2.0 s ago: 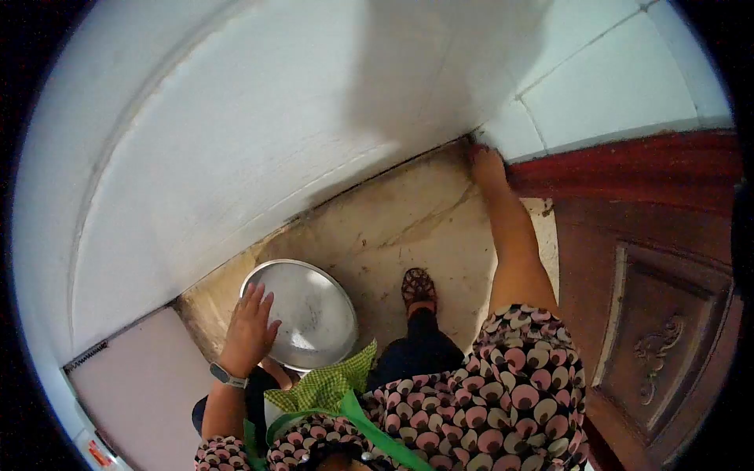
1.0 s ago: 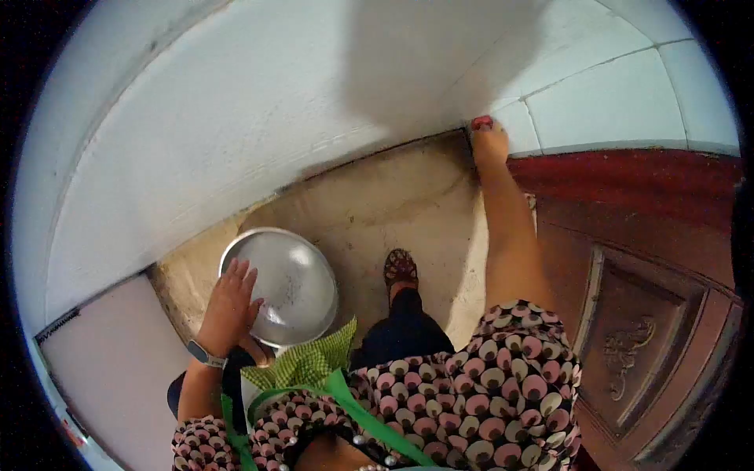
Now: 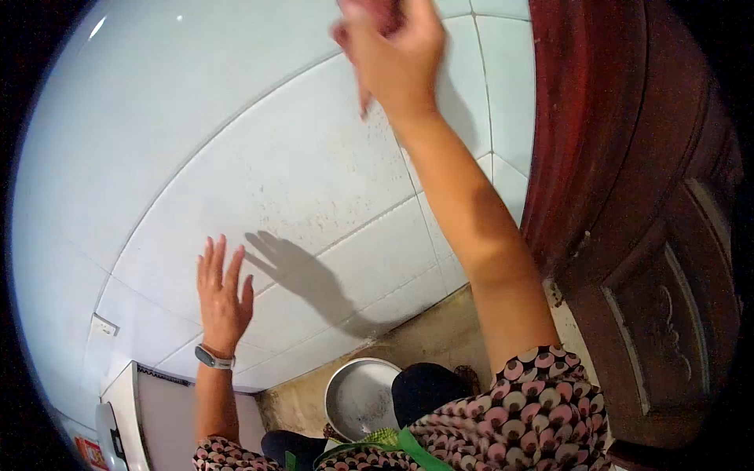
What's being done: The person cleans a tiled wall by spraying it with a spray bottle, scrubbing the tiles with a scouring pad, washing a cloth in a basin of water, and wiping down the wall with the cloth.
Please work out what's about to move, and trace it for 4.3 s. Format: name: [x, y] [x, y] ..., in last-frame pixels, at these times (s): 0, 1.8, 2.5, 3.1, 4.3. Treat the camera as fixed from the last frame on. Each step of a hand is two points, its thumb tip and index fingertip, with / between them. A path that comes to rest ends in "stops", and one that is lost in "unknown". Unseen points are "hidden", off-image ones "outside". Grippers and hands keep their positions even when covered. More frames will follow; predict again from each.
pink cloth: [370, 16] [246, 163] [341, 204] [397, 157] [392, 89]
left hand: [248, 276]/[248, 243] [310, 361]/[301, 338] [266, 326]/[233, 315] [226, 259]/[205, 239] [223, 266]/[201, 245]
right hand: [360, 19]/outside [245, 175]/[236, 149] [341, 199]/[334, 173] [366, 158]/[383, 133] [364, 116]/[371, 108]

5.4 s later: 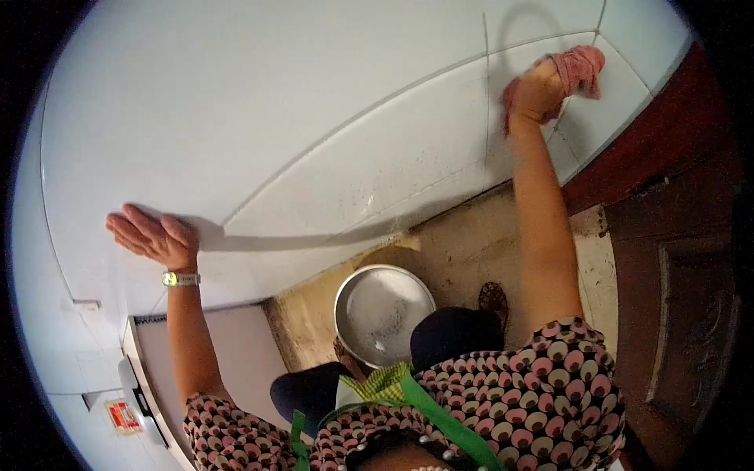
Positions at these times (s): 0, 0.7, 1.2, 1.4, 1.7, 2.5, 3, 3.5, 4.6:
pink cloth: [570, 73] [346, 196] [564, 113] [499, 142] [369, 203] [518, 118] [359, 196] [559, 141] [443, 195]
left hand: [165, 214]/[124, 202] [163, 210]/[124, 201] [163, 214]/[121, 204] [164, 211]/[123, 203] [197, 209]/[156, 199] [324, 258]/[304, 238] [300, 250]/[312, 233] [322, 259]/[327, 241] [313, 248]/[319, 229]
right hand: [537, 59]/[538, 63] [336, 206]/[318, 204] [573, 98]/[567, 87] [505, 125]/[498, 126] [361, 195]/[365, 196] [505, 127]/[522, 111] [350, 221]/[335, 214] [563, 130]/[569, 128] [460, 169]/[459, 172]

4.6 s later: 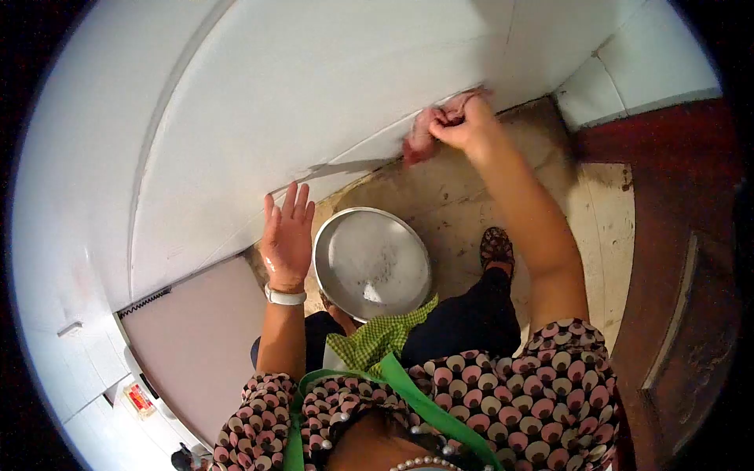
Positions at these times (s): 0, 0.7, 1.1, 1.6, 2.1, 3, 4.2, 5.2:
pink cloth: [429, 127] [538, 95] [510, 104] [348, 174] [453, 125] [449, 57] [492, 116] [540, 104]
left hand: [270, 209]/[278, 183] [294, 218]/[289, 191] [372, 153]/[384, 148] [345, 177]/[355, 170] [436, 129]/[445, 122] [388, 143]/[410, 127] [456, 163]/[467, 158] [411, 182]/[428, 176]
right hand: [449, 96]/[447, 100] [576, 75]/[569, 68] [531, 89]/[524, 90] [363, 146]/[356, 158] [475, 109]/[475, 113] [415, 99]/[430, 54] [516, 103]/[509, 97] [545, 110]/[546, 107]

